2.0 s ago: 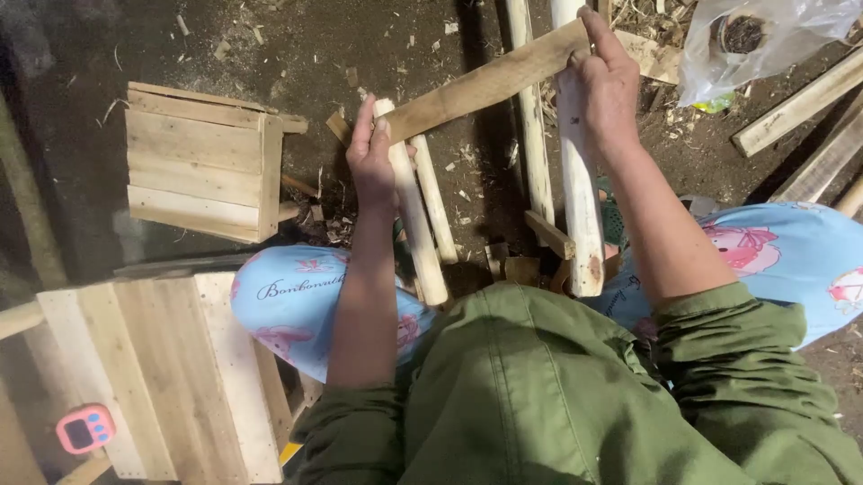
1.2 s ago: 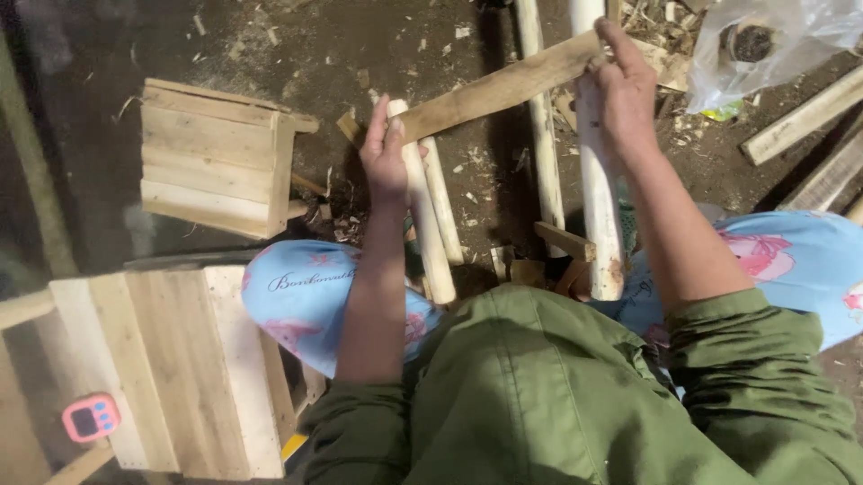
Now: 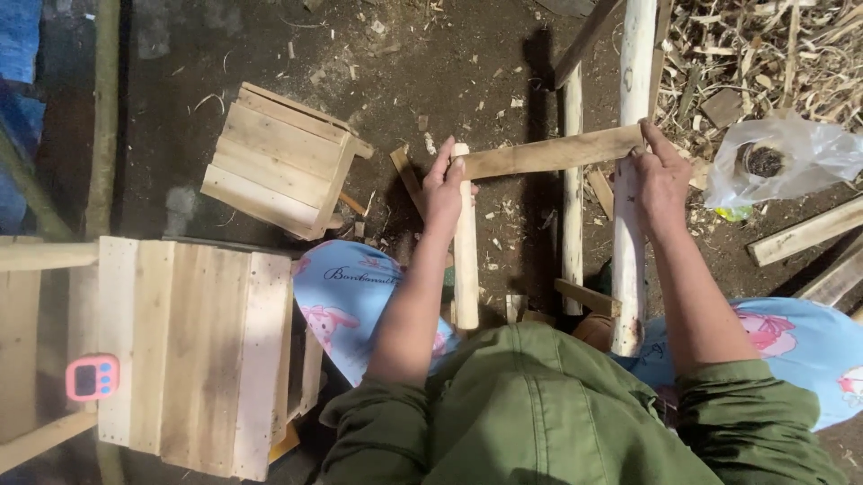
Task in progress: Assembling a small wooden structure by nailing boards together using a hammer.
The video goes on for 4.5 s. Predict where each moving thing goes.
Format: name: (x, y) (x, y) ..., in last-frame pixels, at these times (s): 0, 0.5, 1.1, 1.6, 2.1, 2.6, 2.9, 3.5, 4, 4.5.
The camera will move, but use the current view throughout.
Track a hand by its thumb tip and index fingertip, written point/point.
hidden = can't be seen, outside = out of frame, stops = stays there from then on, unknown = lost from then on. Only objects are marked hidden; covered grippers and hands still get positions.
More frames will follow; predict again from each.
left hand: (458, 159)/(451, 136) (457, 158)/(451, 136) (458, 159)/(450, 137) (467, 167)/(454, 138) (478, 177)/(452, 137) (472, 176)/(450, 137) (476, 175)/(452, 134) (474, 166)/(453, 130) stops
right hand: (632, 161)/(637, 121) (633, 155)/(637, 118) (638, 153)/(640, 116) (638, 155)/(638, 120) (636, 155)/(639, 119) (633, 151)/(634, 115) (632, 154)/(635, 116) (631, 144)/(646, 112) (628, 139)/(644, 106) (620, 135)/(639, 105)

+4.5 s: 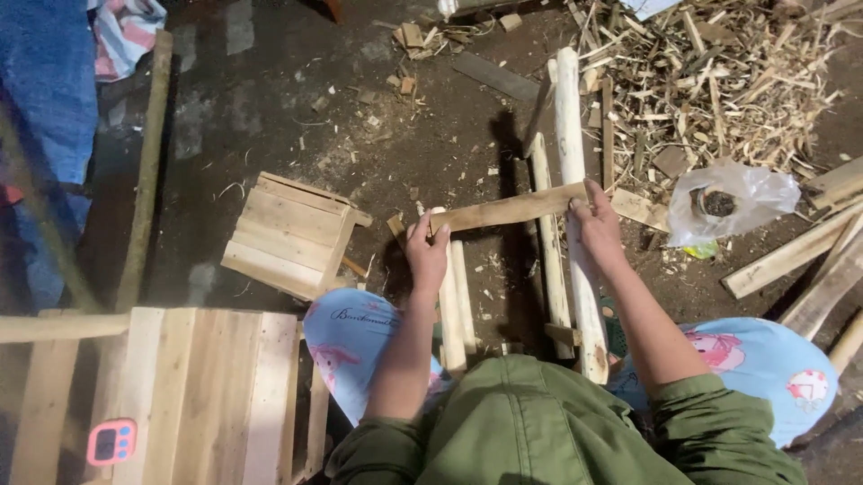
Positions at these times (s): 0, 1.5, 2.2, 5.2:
flat wooden slat: (510, 210) (502, 113) (515, 109) (328, 224)
large wooden frame with long white poles: (561, 218) (585, 130) (597, 133) (597, 133)
small square wooden frame: (454, 292) (458, 187) (510, 167) (510, 167)
left hand: (449, 229)/(431, 209) (461, 99)/(458, 102) (470, 72)/(463, 70) (293, 272)/(286, 270)
right hand: (569, 201)/(581, 178) (619, 125)/(642, 106) (718, 159)/(703, 128) unknown

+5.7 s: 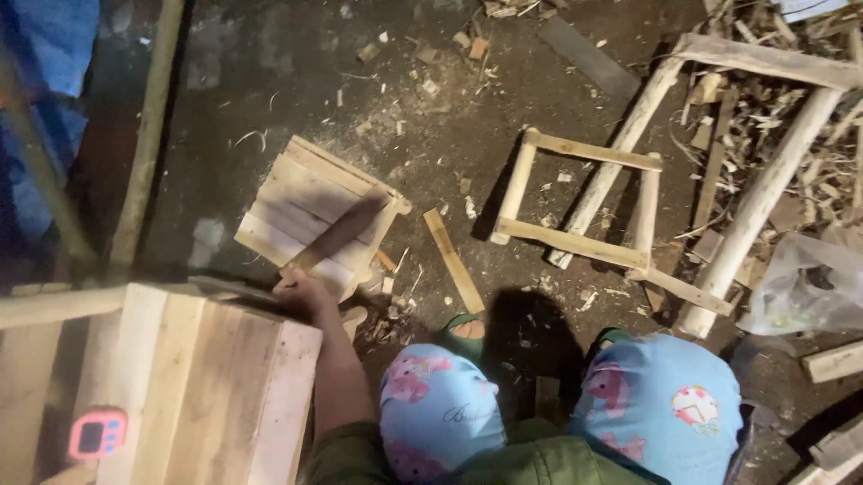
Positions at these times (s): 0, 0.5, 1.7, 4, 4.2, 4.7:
flat wooden slat: (334, 238) (354, 224) (463, 282) (463, 317) (451, 315) (481, 318)
small slatted wooden stool: (321, 216) (321, 216) (443, 255) (459, 265) stops
left hand: (298, 266)/(296, 280) (298, 252)/(308, 259) (397, 267)/(394, 282) (396, 419)/(361, 359) (378, 404)/(354, 347) outside

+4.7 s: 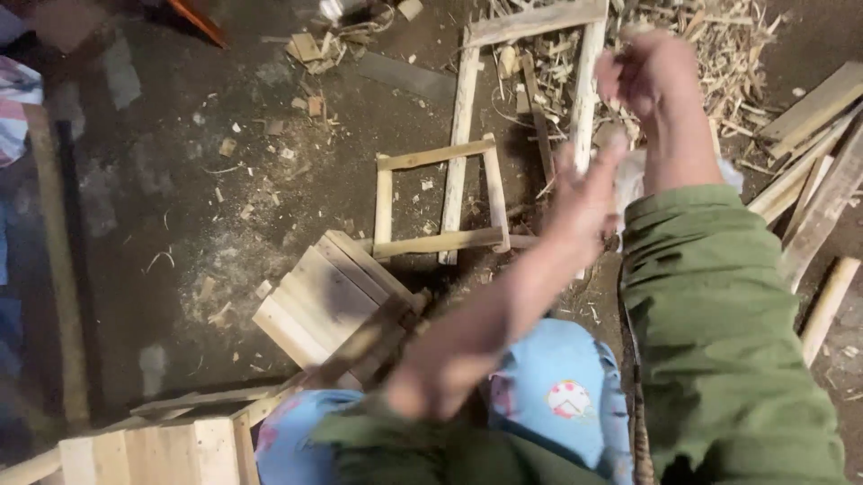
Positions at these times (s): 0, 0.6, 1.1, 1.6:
left hand: (625, 162)/(574, 149) (686, 370)/(684, 299) (709, 400)/(705, 377) outside/(736, 446)
right hand: (637, 49)/(621, 49) outside (690, 45)/(694, 58) outside

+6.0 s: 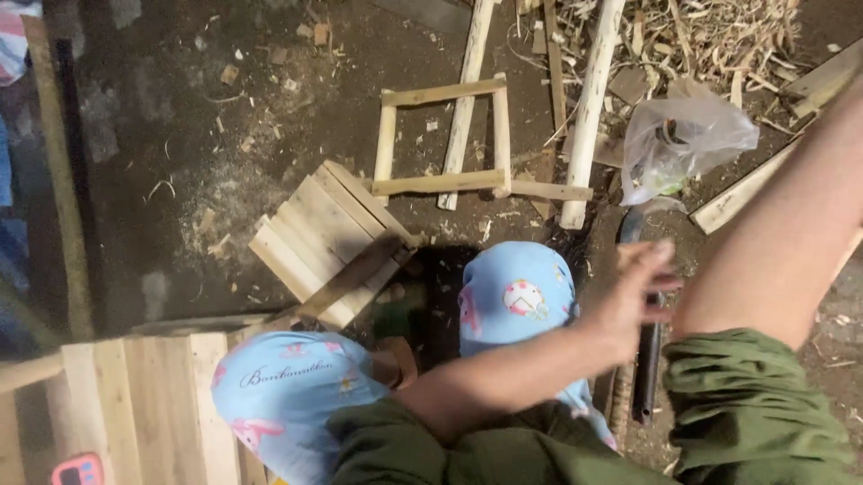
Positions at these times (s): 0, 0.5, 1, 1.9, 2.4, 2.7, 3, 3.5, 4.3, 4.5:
bunch of small nails: hidden hidden hidden hidden hidden hidden hidden hidden (645, 222) (550, 280)
left hand: (676, 276)/(658, 281) (620, 418)/(649, 397) (628, 439)/(650, 428) (617, 455)/(614, 453) (630, 458)/(625, 460) (624, 457)/(619, 456) (625, 463)/(620, 459) (635, 456)/(633, 458) (633, 391)/(660, 365) (483, 263)/(523, 229)

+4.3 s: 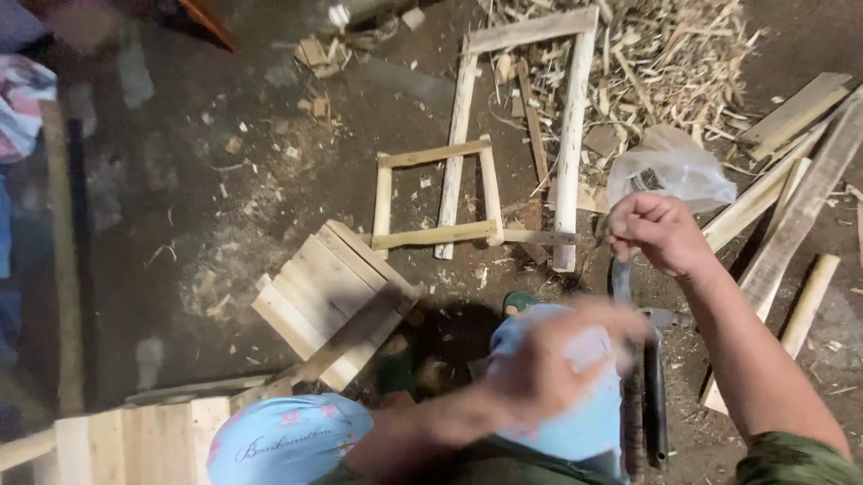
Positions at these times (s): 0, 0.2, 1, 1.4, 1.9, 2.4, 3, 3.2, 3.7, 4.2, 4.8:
flat wooden slat: (347, 339) (347, 339) (347, 339) (347, 339) (347, 339) (347, 339) (347, 339) (347, 339) (347, 339) (347, 339) (347, 316)
bunch of small nails: (611, 236) (536, 277) (481, 307) (481, 307) (489, 302) (519, 297) hidden hidden hidden hidden hidden
left hand: (613, 361)/(632, 334) (478, 265)/(509, 238) (448, 297)/(470, 289) (439, 297)/(472, 275) (438, 300)/(480, 268) (479, 299)/(503, 254) (416, 303)/(416, 266) (405, 295)/(415, 270) (369, 296)/(368, 268) (336, 300)/(342, 284) (394, 292)/(383, 268)
right hand: (614, 225)/(612, 225) (547, 285)/(545, 283) (501, 317)/(484, 285) (502, 305)/(492, 304) (493, 322)/(502, 304) (529, 305)/(534, 301) (652, 239)/(651, 238) (639, 230)/(643, 230) (654, 197)/(655, 197) (548, 194)/(543, 187) (422, 247)/(419, 245)

